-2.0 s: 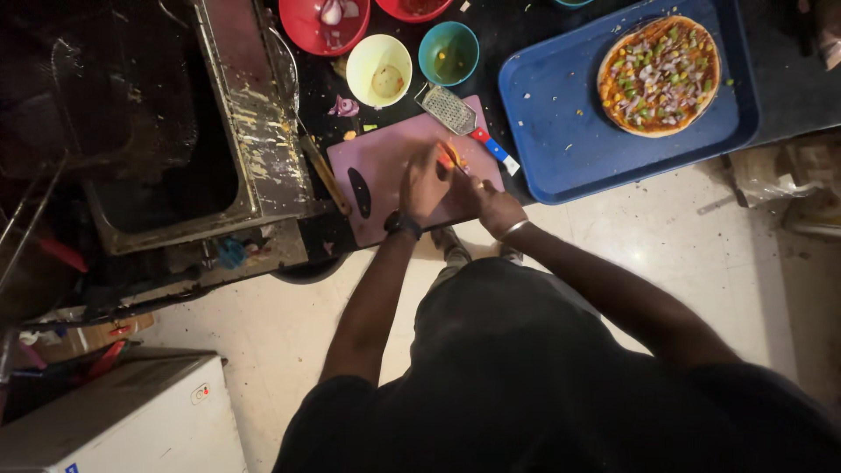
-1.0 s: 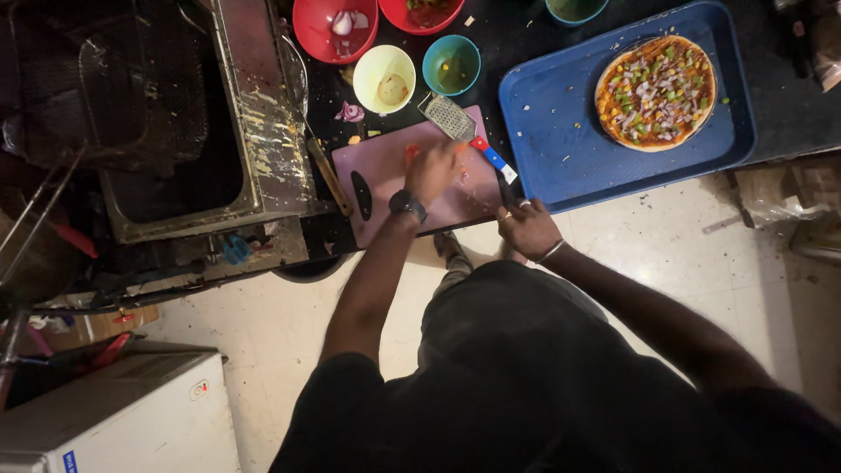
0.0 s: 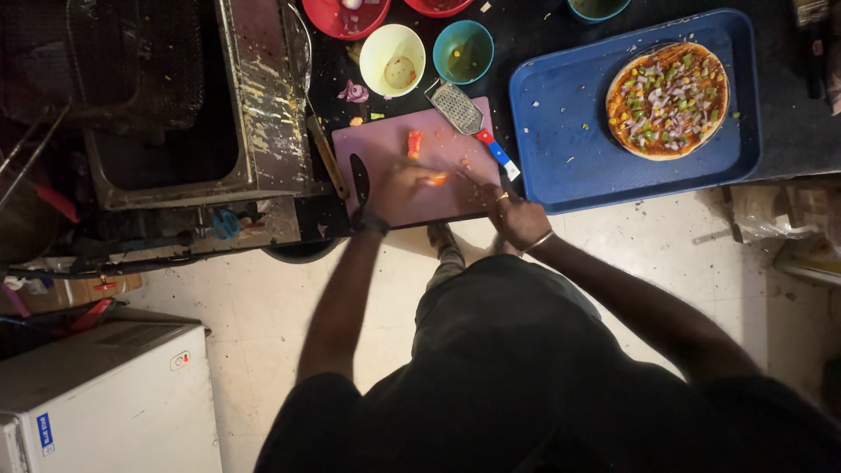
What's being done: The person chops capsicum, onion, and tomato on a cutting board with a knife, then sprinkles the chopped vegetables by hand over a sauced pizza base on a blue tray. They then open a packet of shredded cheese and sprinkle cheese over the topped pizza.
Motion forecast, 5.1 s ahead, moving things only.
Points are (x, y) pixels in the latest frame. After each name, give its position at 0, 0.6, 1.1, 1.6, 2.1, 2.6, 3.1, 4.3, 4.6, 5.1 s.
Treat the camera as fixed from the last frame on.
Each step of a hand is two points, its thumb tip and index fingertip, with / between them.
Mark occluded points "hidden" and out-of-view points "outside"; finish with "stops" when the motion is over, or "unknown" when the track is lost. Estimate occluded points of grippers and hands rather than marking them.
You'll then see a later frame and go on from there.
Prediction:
small knife with red, blue and white handle: (484, 184) (473, 190) (456, 190) (468, 200) (466, 199) (462, 201) (466, 199) (467, 190) (473, 195) (469, 197)
orange-red tomato pieces: (436, 179) (442, 184) (437, 180) (443, 185) (444, 183) (444, 183) (442, 183) (454, 177) stops
left hand: (426, 179)/(435, 172) (427, 198)/(443, 186) (431, 200)/(442, 187) (435, 205)/(444, 190) (436, 204)/(443, 191) (431, 195)/(439, 182) (432, 190)/(439, 179) (448, 189)/(449, 184) stops
right hand: (494, 208)/(494, 187) (484, 218)/(487, 203) (467, 215)/(466, 205) (481, 228)/(484, 224) (476, 224)/(466, 202) (478, 226)/(467, 205) (485, 224)/(477, 205) (476, 215)/(476, 205) (485, 224)/(490, 222) (478, 220)/(476, 208)

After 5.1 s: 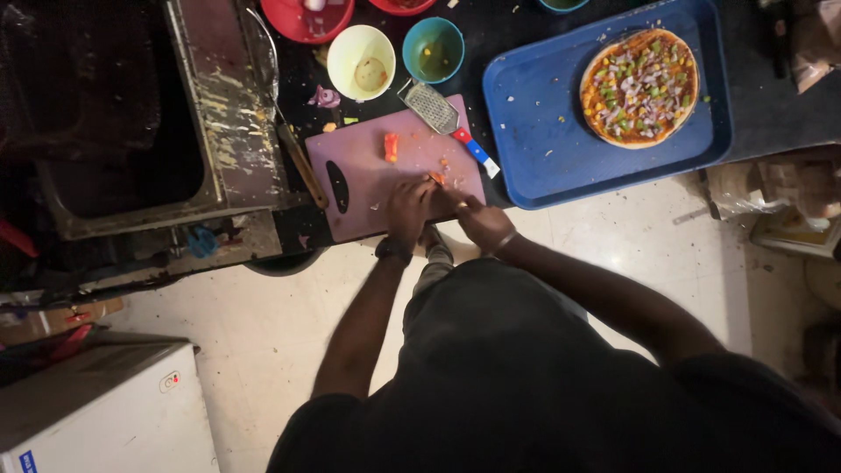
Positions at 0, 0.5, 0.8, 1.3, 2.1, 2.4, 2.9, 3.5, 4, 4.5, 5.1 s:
small knife with red, blue and white handle: (451, 196) (455, 201) (453, 199) (457, 201) (456, 204) (441, 195) (447, 201) (447, 202) (441, 196) (522, 148) (536, 145)
left hand: (430, 190)/(430, 183) (430, 196)/(431, 188) (426, 196)/(430, 188) (425, 197)/(431, 189) (426, 195)/(428, 189) (421, 196)/(424, 189) (420, 193)/(422, 188) (419, 192)/(419, 188) (414, 194)/(419, 185) (407, 194)/(408, 182) (421, 220)/(435, 222)
right hand: (462, 219)/(459, 207) (461, 220)/(462, 212) (464, 220)/(465, 214) (471, 224)/(467, 210) (471, 226)/(473, 221) (455, 219)/(458, 215) (460, 223)/(461, 217) (463, 223)/(457, 210) (451, 212)/(444, 200) (534, 169)/(519, 145) (433, 194)/(428, 182)

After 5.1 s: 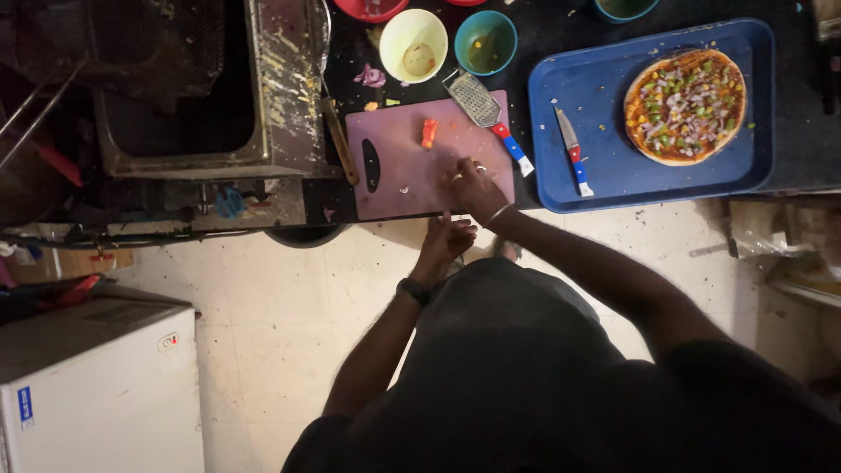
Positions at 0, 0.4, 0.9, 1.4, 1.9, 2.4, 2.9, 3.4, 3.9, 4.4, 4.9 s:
orange-red tomato pieces: (459, 176) (460, 183) (504, 154) (698, 133) (721, 76) (682, 62) (657, 120) (721, 98) (681, 126) hidden hidden
left hand: (444, 212)/(457, 216) (418, 216)/(443, 223) (415, 220)/(412, 208) (431, 188)/(432, 179) (442, 183)/(436, 171) (440, 185)/(434, 173) (444, 178)/(443, 171) (621, 132)/(626, 120) (567, 100)/(575, 86) (580, 110)/(591, 102) (585, 106)/(590, 99)
right hand: (459, 188)/(455, 176) (466, 199)/(448, 179) (499, 154)/(495, 149) (695, 128)/(694, 120) (701, 69)/(710, 55) (663, 48)/(664, 45) (645, 116)/(640, 110) (706, 90)/(713, 78) (670, 125)/(655, 116) (578, 154)/(573, 146) (610, 147)/(608, 138)

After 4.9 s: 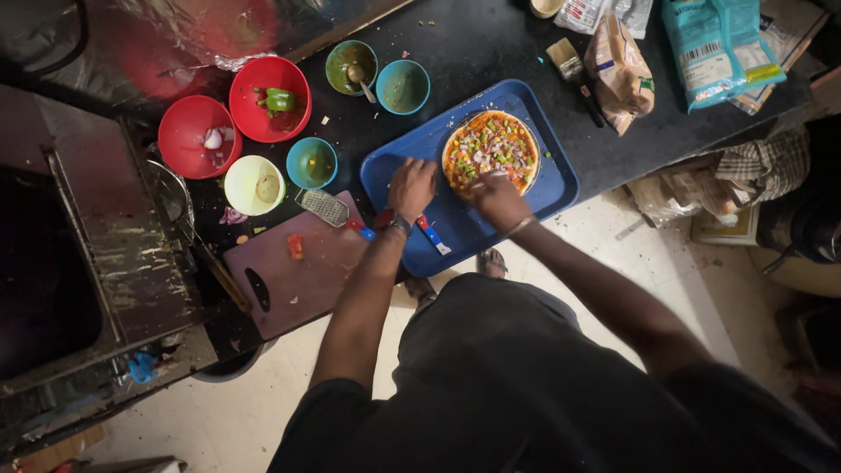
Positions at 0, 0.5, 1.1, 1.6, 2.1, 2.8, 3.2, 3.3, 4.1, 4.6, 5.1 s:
flat Veeba cheese and jalapeno dip pouch: (786, 46) (786, 46) (786, 46) (786, 46) (786, 46) (786, 46) (786, 46) (786, 46) (741, 57) (799, 72) (602, 175)
left hand: (434, 173)/(434, 167) (458, 196)/(458, 187) (360, 344)/(356, 339) (342, 319)/(337, 315) (351, 298)/(346, 297) (428, 264)/(425, 258) (434, 253)/(433, 246) (438, 240)/(437, 234) (619, 194)/(623, 174) (673, 136)/(656, 110) (578, 190)/(571, 176)
right hand: (472, 196)/(468, 189) (492, 172)/(487, 161) (369, 286)/(360, 281) (390, 311)/(374, 299) (441, 227)/(435, 225) (485, 145)/(467, 139) (489, 189)/(469, 171) (490, 187)/(474, 171) (739, 50)/(734, 62) (825, 71)/(821, 82) (599, 137)/(605, 100)

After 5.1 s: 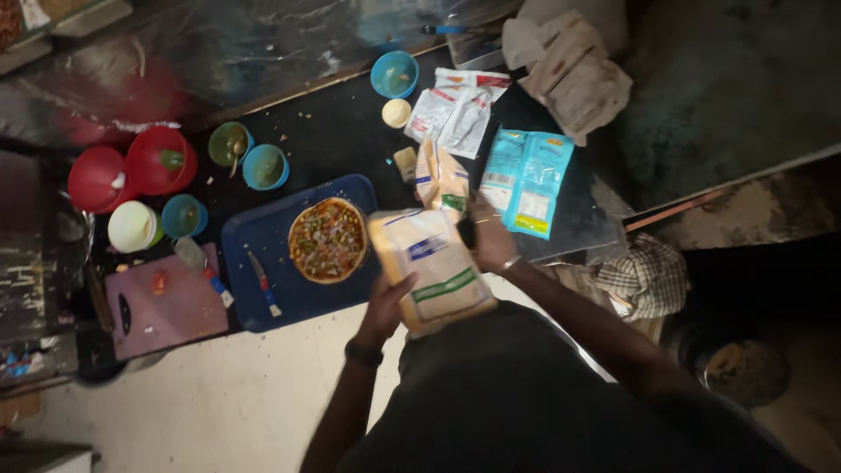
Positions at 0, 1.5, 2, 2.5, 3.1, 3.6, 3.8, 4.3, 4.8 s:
flat Veeba cheese and jalapeno dip pouch: (430, 269) (414, 287) (437, 252) (454, 210) (455, 211) (443, 205) (436, 205) stops
crumpled beige sauce pouch: (443, 179) (458, 119) stops
white and silver packet with red print: (456, 112) (490, 82) (490, 90) stops
turquoise mayonnaise pouch: (526, 180) (526, 180) (538, 153) (544, 158) stops
left hand: (413, 278)/(418, 263) (394, 302)/(384, 274) (413, 256)/(399, 224) (460, 268)/(463, 248) (497, 304)/(488, 264) (490, 295)/(486, 267) (488, 289)/(484, 261) (488, 279)/(488, 255) (331, 306)/(334, 292)
right hand: (461, 231)/(462, 200) (499, 108)/(509, 78) (531, 200)/(518, 187) (503, 229)/(505, 209) (483, 256)/(497, 238) (437, 254)/(435, 247) (350, 299)/(349, 289) (324, 291)/(313, 289) (380, 263)/(375, 252)

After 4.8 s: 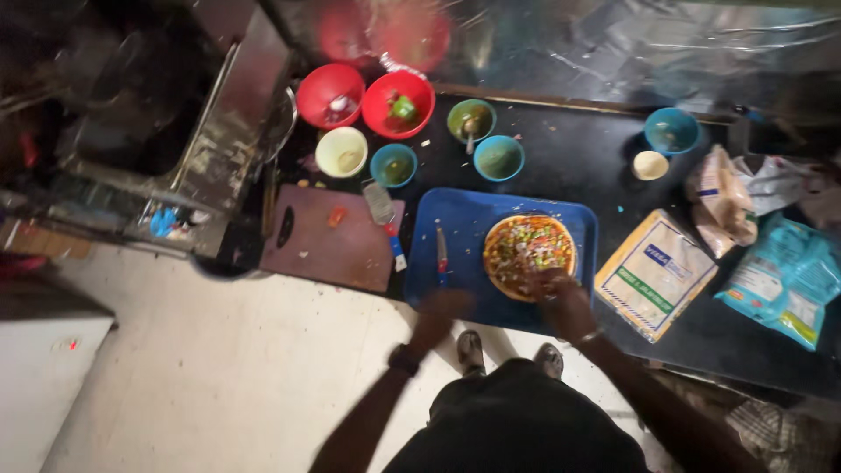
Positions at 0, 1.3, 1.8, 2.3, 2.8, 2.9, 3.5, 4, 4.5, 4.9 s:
left hand: (463, 308)/(472, 296) (404, 262)/(400, 256) (602, 372)/(621, 339) (625, 375)/(629, 330) (611, 385)/(623, 334) (611, 385)/(624, 335) (601, 394)/(621, 339) (602, 395)/(622, 339) (611, 400)/(623, 338) (619, 398)/(625, 336)
right hand: (538, 292)/(538, 280) (579, 320)/(584, 312) (630, 322)/(643, 317) (631, 331)/(638, 327) (659, 268)/(703, 258) (662, 253)/(707, 244) (626, 314)/(663, 302) (621, 314)/(651, 297) (617, 265)/(660, 245) (598, 310)/(620, 276)

